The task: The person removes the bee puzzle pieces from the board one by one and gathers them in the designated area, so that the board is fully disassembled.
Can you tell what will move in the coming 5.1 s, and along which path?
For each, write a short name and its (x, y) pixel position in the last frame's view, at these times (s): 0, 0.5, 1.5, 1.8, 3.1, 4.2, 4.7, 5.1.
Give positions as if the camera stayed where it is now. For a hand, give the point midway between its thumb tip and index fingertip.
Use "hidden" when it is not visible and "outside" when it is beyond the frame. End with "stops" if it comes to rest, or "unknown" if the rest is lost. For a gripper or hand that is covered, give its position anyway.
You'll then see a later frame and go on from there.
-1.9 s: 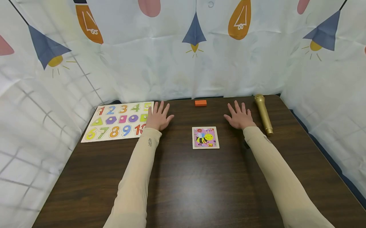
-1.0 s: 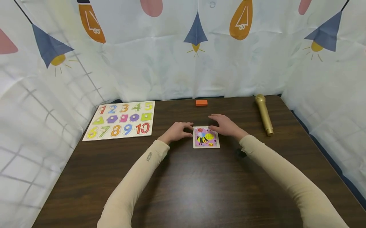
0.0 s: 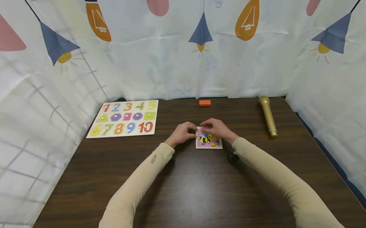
pink corner puzzle piece with red patch: (201, 130) (201, 130) (201, 130) (201, 131) (201, 130) (215, 118) (225, 117) (228, 116)
right hand: (196, 129) (196, 130) (196, 131) (195, 131) (197, 130) (212, 117) (222, 116) (226, 115)

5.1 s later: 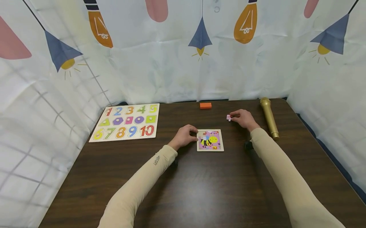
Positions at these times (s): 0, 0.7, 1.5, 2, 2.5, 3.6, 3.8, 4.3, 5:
right hand: (227, 117) (227, 117) (217, 120) (203, 132) (203, 133) (201, 136) stops

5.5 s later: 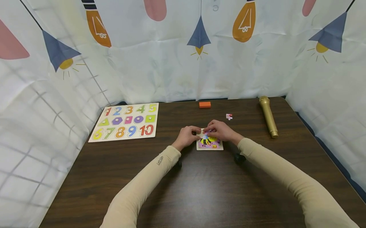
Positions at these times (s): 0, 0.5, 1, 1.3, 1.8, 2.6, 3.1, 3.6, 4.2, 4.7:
pink edge puzzle piece with wing tip: (208, 132) (208, 132) (208, 131) (213, 127) (228, 118) (238, 118) stops
right hand: (200, 134) (200, 133) (201, 131) (207, 126) (224, 117) (234, 117) (234, 117) (233, 117) stops

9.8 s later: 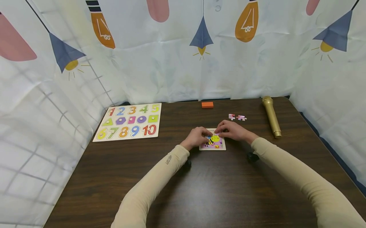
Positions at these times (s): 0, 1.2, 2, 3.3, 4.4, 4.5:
pink corner puzzle piece with yellow tab: (218, 134) (240, 120) (251, 120) stops
right hand: (212, 136) (236, 120) (247, 118) (248, 118) (247, 116) (244, 116)

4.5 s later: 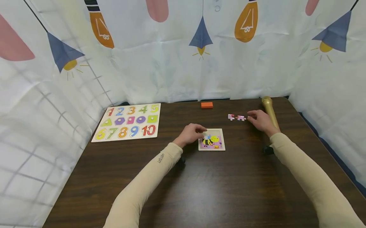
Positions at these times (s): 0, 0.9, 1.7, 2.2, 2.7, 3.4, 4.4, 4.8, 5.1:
right hand: (244, 117) (199, 139) (199, 139) (198, 140) (198, 140) (198, 140) (199, 139) (200, 138) (200, 136)

